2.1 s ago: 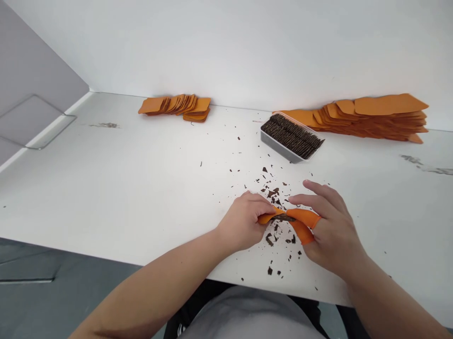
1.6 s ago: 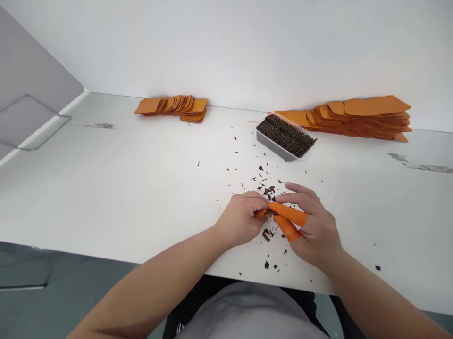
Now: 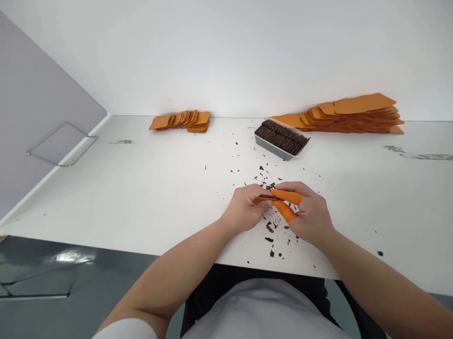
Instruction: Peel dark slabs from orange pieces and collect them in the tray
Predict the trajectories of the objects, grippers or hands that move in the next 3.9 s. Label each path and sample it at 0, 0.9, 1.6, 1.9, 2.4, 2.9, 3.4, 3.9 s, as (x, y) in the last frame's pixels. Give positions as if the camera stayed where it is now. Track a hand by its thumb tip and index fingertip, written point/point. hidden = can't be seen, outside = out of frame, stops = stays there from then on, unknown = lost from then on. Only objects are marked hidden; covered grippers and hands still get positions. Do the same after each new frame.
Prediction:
orange paper sleeve: (264, 199) (274, 193) stops
thin dark slab: (268, 197) (286, 188) (277, 192) (277, 192) (274, 191) (276, 194) hidden hidden
left hand: (270, 202)/(277, 199) (268, 197)/(267, 203) (269, 200)/(271, 204) (269, 200)/(269, 205) (269, 198)/(270, 202) (271, 201)/(275, 204) (273, 199)/(277, 202) (268, 194)/(271, 197)
right hand: (280, 200)/(272, 194) (290, 192)/(286, 184) (289, 198)/(280, 203) (288, 197)/(280, 196) (289, 198)/(289, 179) (289, 197)/(279, 195) (290, 198)/(283, 203) (286, 192)/(280, 194)

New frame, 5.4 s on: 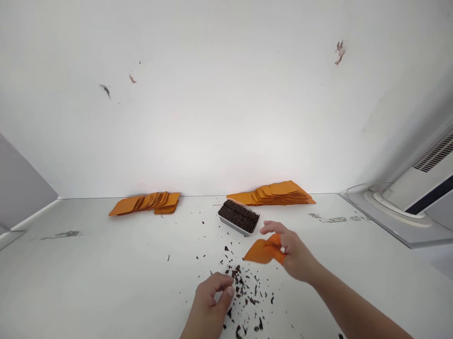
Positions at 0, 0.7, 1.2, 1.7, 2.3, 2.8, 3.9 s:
orange paper sleeve: (260, 252) (253, 195) (244, 198) (249, 200) (241, 199) (240, 200) (244, 201)
left hand: (231, 284)/(234, 287) (230, 286)/(233, 298) (226, 295)/(230, 295) (226, 295)/(230, 292) (226, 295)/(230, 291) stops
right hand: (267, 242)/(271, 250) (251, 193)/(256, 192) (244, 195)/(247, 193) (244, 197)/(247, 193) (243, 201)/(244, 200) (243, 203)/(242, 201) (249, 206)/(245, 200)

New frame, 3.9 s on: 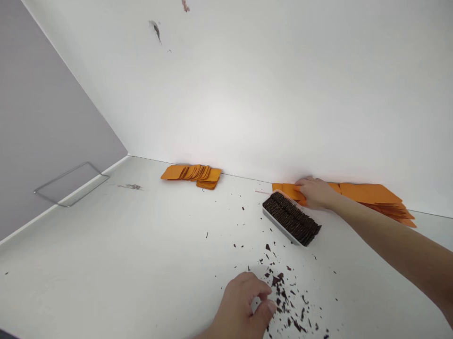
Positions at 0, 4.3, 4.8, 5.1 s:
orange paper sleeve: hidden (293, 322) (282, 307) (280, 298)
left hand: (266, 303)/(269, 299) outside/(312, 332) (300, 325)/(276, 323) (299, 319)/(278, 320)
right hand: (300, 202)/(295, 192) (302, 335)/(290, 331) (296, 333)/(287, 311) (297, 324)/(290, 299)

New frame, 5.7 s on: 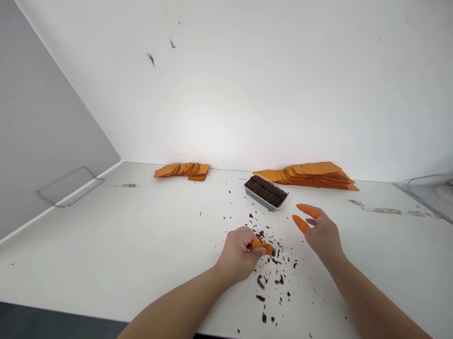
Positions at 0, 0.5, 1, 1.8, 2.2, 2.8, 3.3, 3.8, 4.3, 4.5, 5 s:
thin dark slab: hidden hidden (284, 198) (286, 199) (305, 193) (299, 260) (293, 258) (296, 253) (292, 253) (288, 254) (287, 255)
left hand: (262, 248)/(251, 254) (260, 250)/(253, 257) (263, 251)/(252, 258) (261, 249)/(250, 256) (261, 243)/(253, 253) (266, 248)/(261, 256) (266, 248)/(258, 256) (267, 248)/(259, 256) (267, 248)/(265, 254) (269, 251)/(267, 256) (267, 252)/(266, 257)
right hand: (295, 215)/(297, 206) (292, 196)/(286, 193) (292, 197)/(290, 198) (295, 192)/(296, 195) (314, 193)/(315, 193) (305, 265)/(307, 261) (297, 268)/(300, 260) (299, 265)/(304, 268) (297, 262)/(302, 265) (292, 262)/(295, 263) (291, 261)/(294, 262)

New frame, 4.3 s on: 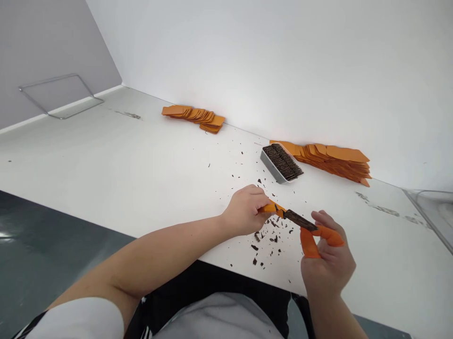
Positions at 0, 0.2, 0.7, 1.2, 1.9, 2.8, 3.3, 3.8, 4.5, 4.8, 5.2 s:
thin dark slab: (299, 220) (295, 220) (294, 220) (294, 223) (294, 222) (291, 225) (289, 219) (287, 211) (283, 215) (288, 219) (291, 222)
left hand: (276, 210)/(271, 214) (277, 213)/(273, 216) (274, 213)/(272, 218) (274, 215)/(273, 219) (264, 214)/(277, 217) (273, 213)/(277, 217) stops
right hand: (303, 228)/(307, 232) (296, 227)/(300, 228) (296, 226)/(301, 228) (299, 226)/(300, 226) (302, 223)/(302, 225) (306, 225)/(303, 225) (303, 221)/(302, 220) (298, 217)/(298, 213) (299, 219)/(296, 220) (302, 221)/(297, 222) (306, 221)/(301, 222)

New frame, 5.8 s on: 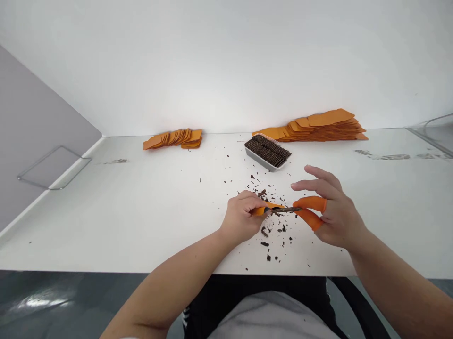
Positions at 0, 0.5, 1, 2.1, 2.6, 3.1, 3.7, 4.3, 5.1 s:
orange paper sleeve: (265, 208) (264, 211) (262, 210) (262, 207) (265, 207) (259, 201) (262, 202) (270, 199) (271, 202)
thin dark slab: (285, 209) (284, 205) (280, 206) (281, 207) (279, 208) (268, 197) (265, 199) hidden hidden
left hand: (269, 209)/(271, 211) (271, 210)/(272, 212) (269, 209)/(271, 212) (266, 208)/(271, 208) (267, 208)/(271, 206) (267, 202)/(264, 204) (266, 206)/(268, 205) (265, 206)/(264, 211) unknown
right hand: (298, 205)/(293, 206) (296, 202)/(293, 203) (295, 202)/(291, 205) (297, 203)/(291, 207) (293, 204)/(287, 207) (278, 202)/(277, 187) (273, 201)/(265, 202) (280, 191)/(278, 195) (267, 196)/(267, 192)

